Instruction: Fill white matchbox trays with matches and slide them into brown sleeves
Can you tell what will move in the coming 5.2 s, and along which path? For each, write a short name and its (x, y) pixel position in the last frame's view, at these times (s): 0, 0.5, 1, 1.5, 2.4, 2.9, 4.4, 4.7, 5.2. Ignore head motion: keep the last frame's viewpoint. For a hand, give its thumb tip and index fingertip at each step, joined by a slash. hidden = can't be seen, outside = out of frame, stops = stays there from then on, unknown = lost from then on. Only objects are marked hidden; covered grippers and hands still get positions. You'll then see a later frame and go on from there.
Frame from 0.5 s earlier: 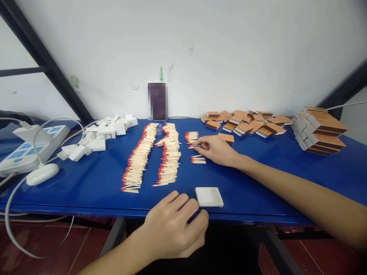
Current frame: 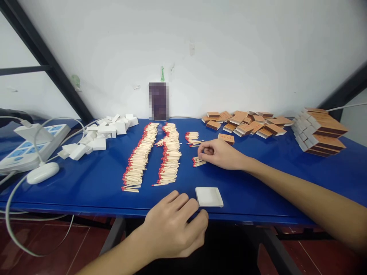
right hand: (200, 155)/(202, 159) (198, 146)/(197, 148) (197, 146)/(195, 148) (198, 153)/(200, 154) (199, 147)/(200, 150) (197, 144)/(195, 146) (195, 151)/(198, 153) (193, 142)/(193, 143) (194, 143)/(195, 144)

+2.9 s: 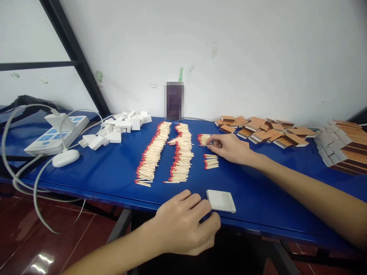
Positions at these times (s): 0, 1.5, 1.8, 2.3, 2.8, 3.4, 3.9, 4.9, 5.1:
right hand: (209, 146)/(207, 148) (207, 153)/(210, 155) (206, 144)/(205, 145) (207, 144)/(206, 146) (206, 149)/(209, 152) (206, 143)/(205, 144) (207, 148)/(209, 150) (209, 143)/(209, 147) (206, 140)/(205, 141)

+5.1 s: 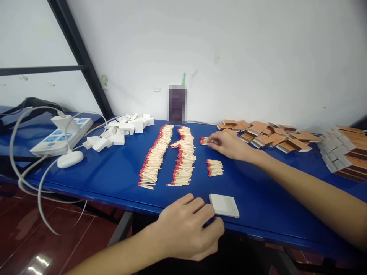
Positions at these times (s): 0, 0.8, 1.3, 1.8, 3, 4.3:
right hand: (209, 144)/(208, 145) (209, 145)/(209, 147) (207, 144)/(205, 145) (209, 154)/(212, 156) (209, 145)/(209, 148) (206, 151)/(210, 154)

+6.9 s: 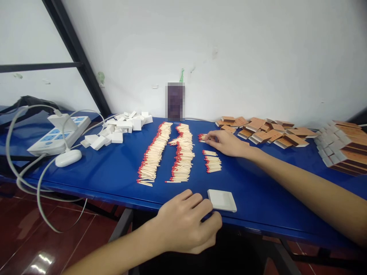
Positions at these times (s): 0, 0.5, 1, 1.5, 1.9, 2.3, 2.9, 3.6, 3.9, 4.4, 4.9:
right hand: (207, 141)/(205, 143) (210, 149)/(211, 152) (208, 139)/(205, 140) (205, 140)/(206, 142) (210, 145)/(209, 147) (209, 147)/(210, 149) (209, 147)/(212, 150) (207, 144)/(208, 146) (207, 143)/(209, 145) (208, 140)/(203, 140) (207, 140)/(202, 141)

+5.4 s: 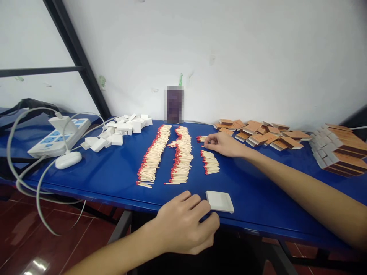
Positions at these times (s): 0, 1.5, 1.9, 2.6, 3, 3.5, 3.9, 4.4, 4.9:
right hand: (204, 146)/(206, 148) (204, 141)/(202, 144) (203, 142)/(200, 143) (204, 143)/(204, 144) (206, 140)/(205, 142) (206, 141)/(203, 142) (206, 141)/(202, 141) (207, 144)/(207, 145) (206, 143)/(204, 145)

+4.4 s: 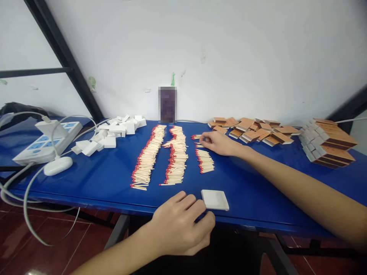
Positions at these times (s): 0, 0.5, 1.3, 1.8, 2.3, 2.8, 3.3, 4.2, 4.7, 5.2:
white matchbox tray: (215, 199) (215, 199) (215, 199) (215, 199) (212, 195) (212, 193) (209, 187) stops
left hand: (209, 225)/(207, 218) (209, 226)/(207, 219) (209, 227)/(205, 220) (208, 229)/(217, 217) (211, 224)/(218, 207) (209, 221)/(214, 205) (210, 222)/(216, 197) (208, 218)/(217, 200) (208, 220)/(217, 202) (208, 225)/(217, 217)
right hand: (202, 143)/(202, 145) (200, 142)/(199, 144) (205, 175)/(194, 145) (203, 172)/(196, 150) (203, 170)/(196, 153) (204, 170)/(196, 155) (204, 169)/(198, 157) (203, 167)/(200, 162) stops

